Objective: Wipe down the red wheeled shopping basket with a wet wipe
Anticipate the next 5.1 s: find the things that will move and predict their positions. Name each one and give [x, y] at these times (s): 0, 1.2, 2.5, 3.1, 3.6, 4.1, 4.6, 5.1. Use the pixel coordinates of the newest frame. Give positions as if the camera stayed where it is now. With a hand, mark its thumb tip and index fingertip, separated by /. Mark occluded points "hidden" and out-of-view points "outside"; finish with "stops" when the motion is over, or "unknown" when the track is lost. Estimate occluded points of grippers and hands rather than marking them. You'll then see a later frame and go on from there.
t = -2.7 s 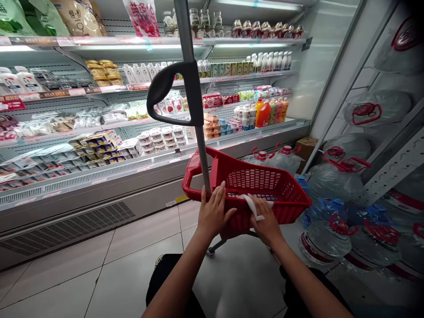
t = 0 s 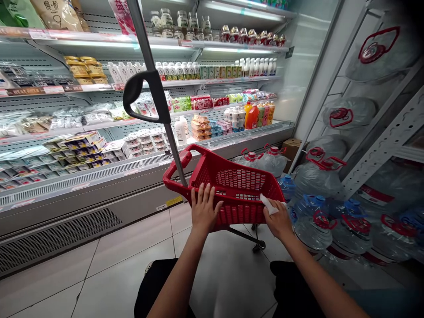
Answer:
red wheeled shopping basket: [229, 191] [224, 188] [224, 193] [223, 193] [220, 191] [216, 196] [213, 200] [209, 202]
white wet wipe: [269, 205] [250, 221] [253, 234] [238, 211] [226, 221] [220, 229] [234, 210] [255, 192]
left hand: [222, 202]/[216, 187] [227, 206]/[225, 191] [210, 214]/[210, 201] [207, 218]/[203, 203] [220, 230]/[208, 207] [222, 231]/[209, 207] [221, 225]/[211, 203] [224, 223]/[218, 202]
right hand: [264, 207]/[262, 196] [248, 227]/[246, 208] [255, 241]/[248, 221] [244, 218]/[235, 202] [233, 227]/[221, 212] [221, 234]/[213, 215] [237, 218]/[230, 200] [258, 202]/[253, 183]

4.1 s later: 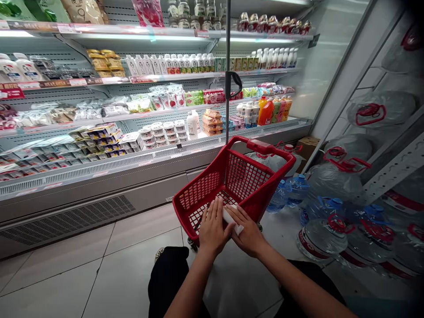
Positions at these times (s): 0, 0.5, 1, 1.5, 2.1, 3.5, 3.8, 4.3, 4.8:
red wheeled shopping basket: [229, 189] [225, 193] [222, 194] [222, 197] [222, 196] [229, 186] [230, 181] [230, 182] [232, 186]
white wet wipe: [232, 221] [247, 204] [270, 187] [287, 180] [277, 179] [256, 181] [231, 213] [247, 187] [251, 222]
left hand: [234, 223]/[222, 200] [233, 217]/[224, 196] [236, 215]/[231, 195] unknown
right hand: [233, 226]/[226, 208] [250, 212]/[244, 194] [273, 198]/[269, 179] [292, 194]/[289, 174] [282, 192]/[275, 175] [256, 193]/[253, 176] [235, 223]/[224, 206] [251, 195]/[243, 180] [255, 233]/[243, 218]

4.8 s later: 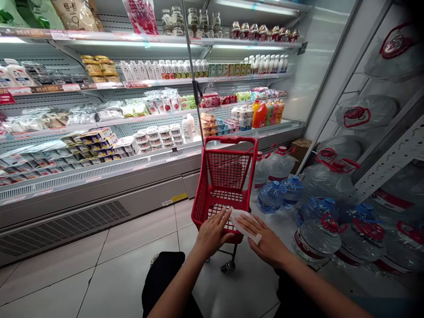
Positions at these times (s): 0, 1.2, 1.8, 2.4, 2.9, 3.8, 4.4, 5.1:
white wet wipe: [244, 224] [251, 226] [247, 224] [248, 210] [259, 207] [243, 208] [231, 209] [274, 210]
left hand: [234, 235]/[229, 208] [241, 248]/[240, 212] [243, 225]/[239, 201] [225, 214]/[223, 196] [208, 200]/[201, 184] [231, 212]/[222, 187] [232, 211]/[220, 192] [228, 210]/[222, 191]
right hand: [248, 236]/[235, 221] [254, 231]/[246, 215] [250, 233]/[247, 214] [242, 216]/[240, 199] [254, 213]/[250, 196] unknown

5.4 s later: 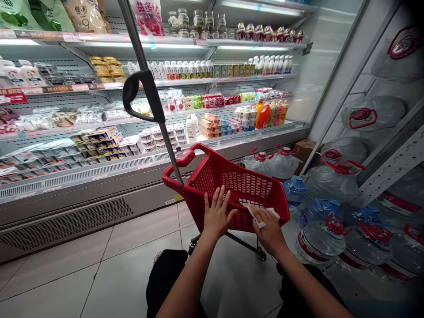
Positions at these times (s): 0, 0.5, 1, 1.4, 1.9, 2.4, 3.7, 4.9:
red wheeled shopping basket: [227, 189] [220, 187] [217, 190] [215, 189] [218, 192] [222, 196] [223, 196] [199, 195]
white wet wipe: [261, 215] [259, 235] [264, 213] [236, 238] [241, 215] [241, 197] [278, 181] [236, 185]
left hand: [235, 209]/[231, 191] [235, 209]/[225, 195] [218, 213]/[219, 197] [225, 221]/[221, 203] [221, 229]/[218, 207] [208, 218]/[203, 200] [218, 213]/[218, 199] [230, 203]/[221, 181]
right hand: [254, 220]/[249, 204] [261, 246]/[250, 229] [269, 227]/[259, 214] [237, 254]/[224, 236] [242, 226]/[231, 218] [246, 209]/[238, 196] [281, 192]/[272, 181] [247, 194]/[231, 186]

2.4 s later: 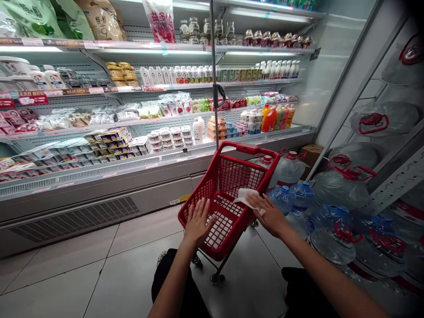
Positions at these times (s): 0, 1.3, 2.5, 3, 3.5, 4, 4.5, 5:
red wheeled shopping basket: [229, 196] [230, 197] [208, 194] [202, 195] [213, 187] [218, 186] [228, 192] [237, 181]
white wet wipe: [248, 198] [286, 184] [245, 186] [243, 171] [249, 185] [257, 169] [275, 179] [248, 186]
left hand: [215, 217]/[210, 200] [225, 213]/[225, 199] [238, 203]/[230, 181] [242, 204]/[234, 179] [242, 200]/[238, 176] [243, 205]/[244, 185] [208, 196]/[210, 185] [236, 201]/[231, 189]
right hand: [253, 210]/[245, 197] [289, 195]/[280, 183] [255, 195]/[239, 186] [252, 173]/[241, 168] [252, 191]/[238, 181] [264, 170]/[258, 167] [279, 183]/[270, 174] [243, 201]/[236, 181]

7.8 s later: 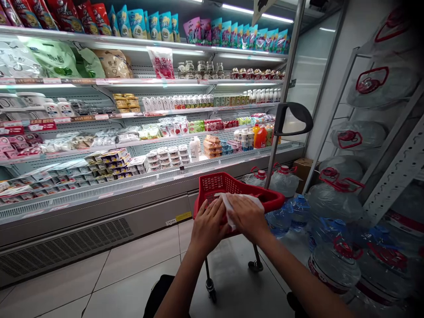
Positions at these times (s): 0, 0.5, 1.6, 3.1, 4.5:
red wheeled shopping basket: [231, 200] [224, 204] [216, 204] [227, 207] [226, 210]
white wet wipe: [237, 205] [249, 206] [238, 213] [233, 219] [247, 224]
left hand: [226, 222]/[228, 203] [255, 218]/[244, 189] [227, 218]/[230, 199] [227, 231]/[227, 211] [209, 220]/[210, 213]
right hand: [230, 210]/[227, 194] [233, 218]/[225, 203] [251, 231]/[246, 215] [234, 219]/[231, 217] [231, 230]/[234, 218]

